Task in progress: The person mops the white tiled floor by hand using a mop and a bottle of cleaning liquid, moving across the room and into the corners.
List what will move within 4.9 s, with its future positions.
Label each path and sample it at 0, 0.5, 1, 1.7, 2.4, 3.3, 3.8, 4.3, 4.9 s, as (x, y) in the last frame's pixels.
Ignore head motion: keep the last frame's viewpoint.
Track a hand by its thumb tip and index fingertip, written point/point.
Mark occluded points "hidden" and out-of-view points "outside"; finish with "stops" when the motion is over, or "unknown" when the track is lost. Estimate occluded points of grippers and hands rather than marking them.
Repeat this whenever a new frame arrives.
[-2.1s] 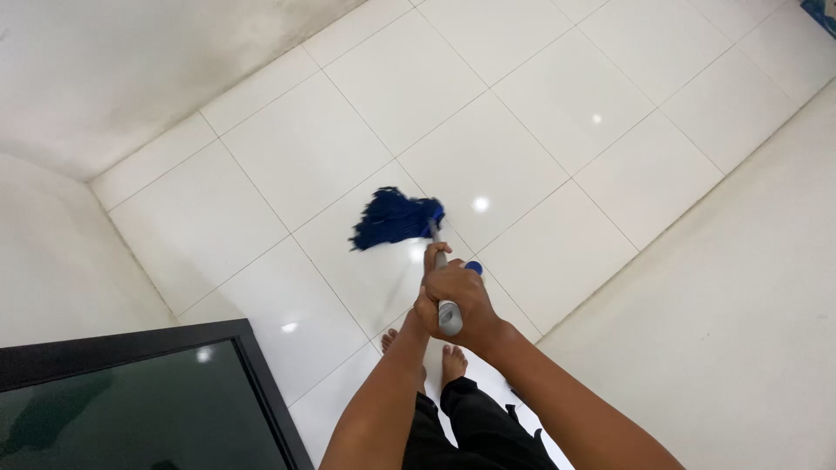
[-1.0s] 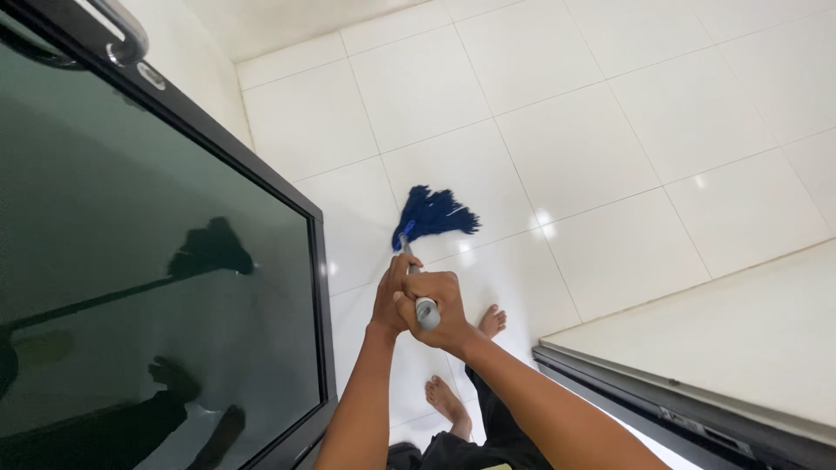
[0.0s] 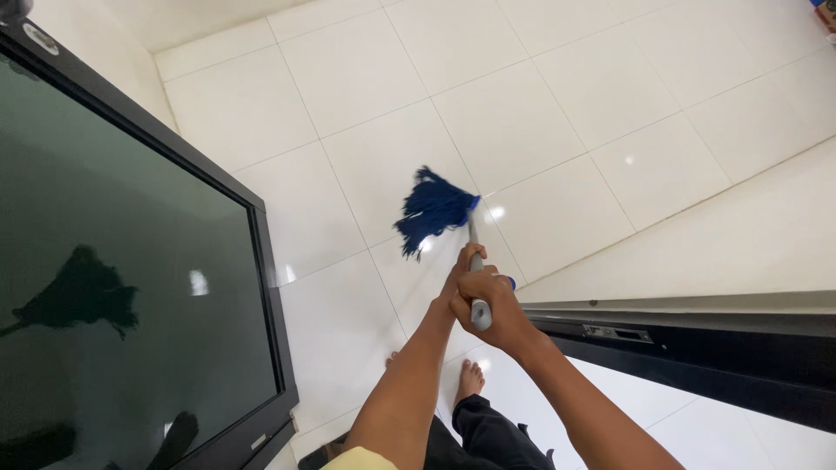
blue string mop with grey handle: (444, 209) (443, 235) (335, 369) (505, 351) outside outside outside outside outside
small blue-capped bottle of yellow cleaning liquid: (509, 283) (466, 343) (420, 406) (543, 397) outside outside outside outside outside
left hand: (492, 275)/(481, 251) (448, 304)/(444, 293) (441, 412)/(420, 397) (514, 382)/(514, 376) outside outside outside outside outside
right hand: (458, 298)/(477, 307) (419, 326)/(440, 338) (454, 444)/(477, 440) (500, 446)/(521, 465) outside outside outside outside outside

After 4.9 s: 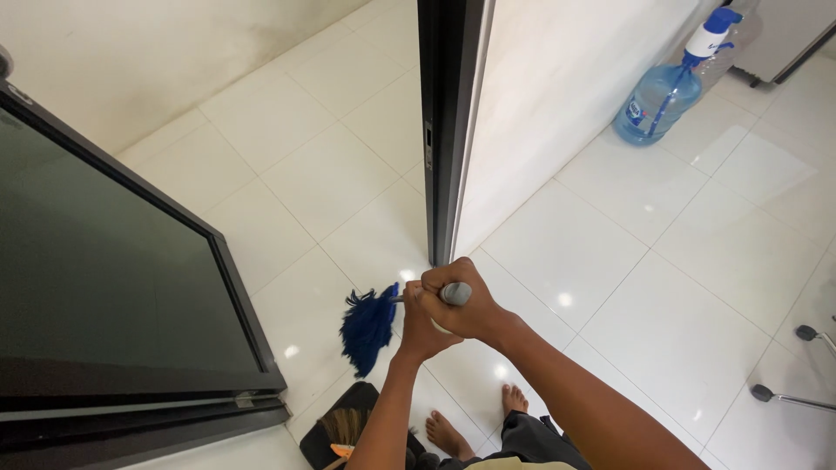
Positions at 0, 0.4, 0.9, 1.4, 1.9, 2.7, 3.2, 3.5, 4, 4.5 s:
blue string mop with grey handle: (372, 319) (446, 291) (499, 278) (505, 253) (451, 248) (441, 221) (528, 229) (654, 244) (777, 163) outside
small blue-capped bottle of yellow cleaning liquid: (444, 324) (510, 313) (545, 317) (535, 287) (491, 271) (532, 248) (642, 250) (718, 245) (817, 162) outside
left hand: (468, 332)/(439, 289) (526, 332)/(516, 270) (556, 337)/(554, 285) (546, 305)/(538, 262) (506, 285)/(491, 236) (532, 271)/(541, 244) (639, 278)/(649, 254) (720, 273)/(734, 247) (833, 182)/outside outside
right hand: (424, 293)/(452, 304) (491, 241)/(520, 261) (562, 240)/(586, 263) (532, 211)/(561, 225) (456, 195)/(479, 204) (556, 148)/(568, 172) (742, 147)/(751, 176) (834, 138)/outside outside outside

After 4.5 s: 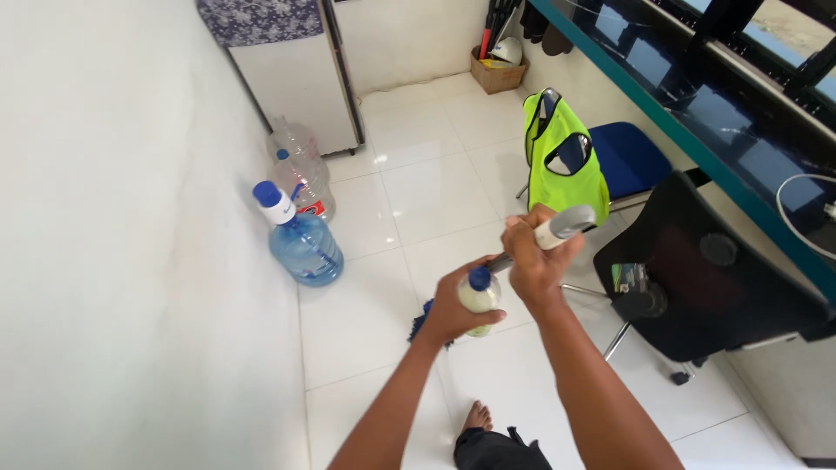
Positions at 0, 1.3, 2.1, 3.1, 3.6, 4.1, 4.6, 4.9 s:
blue string mop with grey handle: (425, 322) (442, 56) (438, 44) (441, 21) (429, 24) outside (446, 4) outside
small blue-capped bottle of yellow cleaning liquid: (479, 298) (465, 51) (458, 44) (433, 66) (407, 75) (429, 46) (494, 31) (507, 21)
left hand: (504, 315)/(495, 260) (477, 52)/(478, 34) (456, 17)/(469, 38) (424, 41)/(434, 63) (392, 53)/(403, 73) (439, 37)/(435, 41) (500, 40)/(502, 23) (508, 28)/(514, 13)
right hand: (515, 222)/(532, 250) outside (477, 17)/(480, 23) outside/(474, 1) outside outside outside outside

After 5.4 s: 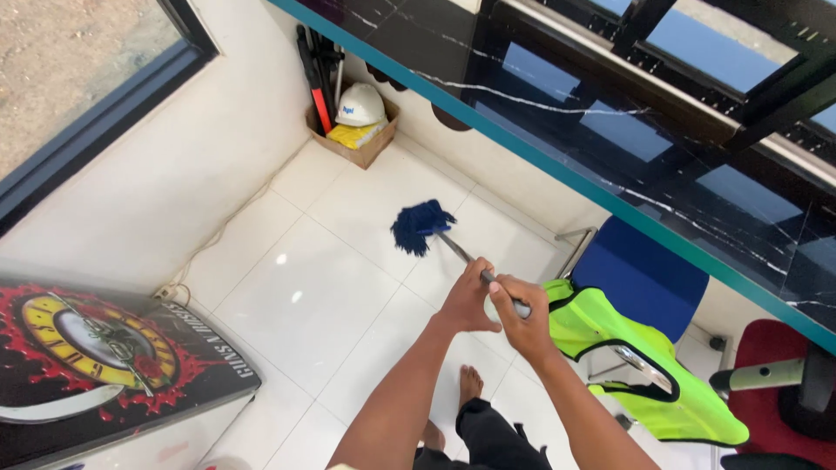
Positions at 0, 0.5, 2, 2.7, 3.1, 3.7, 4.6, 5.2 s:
blue string mop with grey handle: (425, 226) (420, 142) (231, 242) (183, 221) (284, 128) (209, 245) (364, 169) (389, 175)
small blue-capped bottle of yellow cleaning liquid: (479, 269) (457, 266) hidden hidden hidden hidden hidden hidden
left hand: (500, 327)/(497, 280) (481, 254)/(474, 236) (306, 314)/(301, 306) (333, 232)/(314, 221) (374, 183)/(364, 169) (301, 313)/(294, 296) (457, 212)/(451, 199) (439, 254)/(439, 244)
right hand: (493, 282)/(501, 299) (470, 220)/(477, 229) (251, 324)/(277, 325) (298, 219)/(304, 214) (332, 167)/(345, 165) (262, 319)/(276, 313) (442, 203)/(456, 202) (430, 262)/(444, 256)

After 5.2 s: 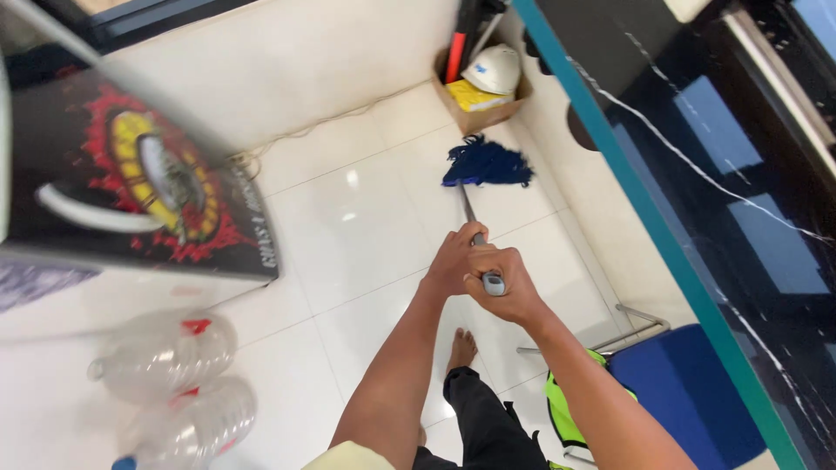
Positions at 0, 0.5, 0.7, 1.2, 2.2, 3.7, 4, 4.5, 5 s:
blue string mop with grey handle: (481, 166) (291, 275) (286, 283) (509, 229) (260, 413) (586, 230) (492, 266) (259, 392) (282, 409)
small blue-capped bottle of yellow cleaning liquid: hidden hidden hidden hidden outside (568, 334) (462, 351) (314, 462) hidden
left hand: (488, 270)/(493, 260) (367, 359)/(365, 351) (405, 353)/(398, 336) (587, 307)/(579, 279) outside/(278, 463) (559, 322)/(562, 318) (451, 331)/(453, 328) (297, 456)/(290, 449) (389, 433)/(368, 411)
right hand: (472, 280)/(490, 284) (338, 410)/(359, 403) (388, 386)/(406, 380) (583, 322)/(606, 328) outside (522, 358)/(531, 359) (416, 424)/(430, 423) outside outside

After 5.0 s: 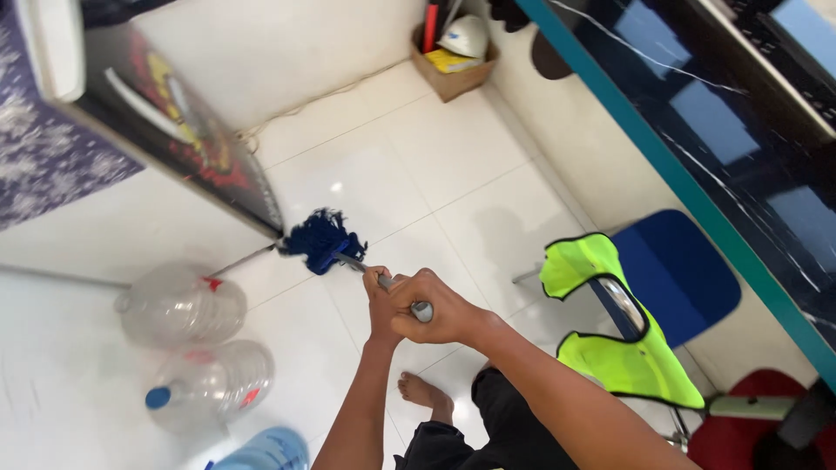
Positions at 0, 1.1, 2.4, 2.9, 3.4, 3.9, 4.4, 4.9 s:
blue string mop with grey handle: (327, 243) (603, 462) (558, 407) (549, 424) (554, 465) outside outside outside
small blue-capped bottle of yellow cleaning liquid: hidden (552, 424) (484, 348) (451, 375) (429, 434) outside outside outside
left hand: (414, 291)/(392, 279) (561, 442)/(566, 391) (502, 301)/(486, 319) (457, 327)/(445, 348) (411, 389)/(414, 407) outside outside outside
right hand: (403, 319)/(424, 313) (604, 360)/(609, 381) (616, 339)/(620, 365) (592, 331)/(599, 354) (556, 342)/(567, 361) (497, 404)/(516, 424) outside outside

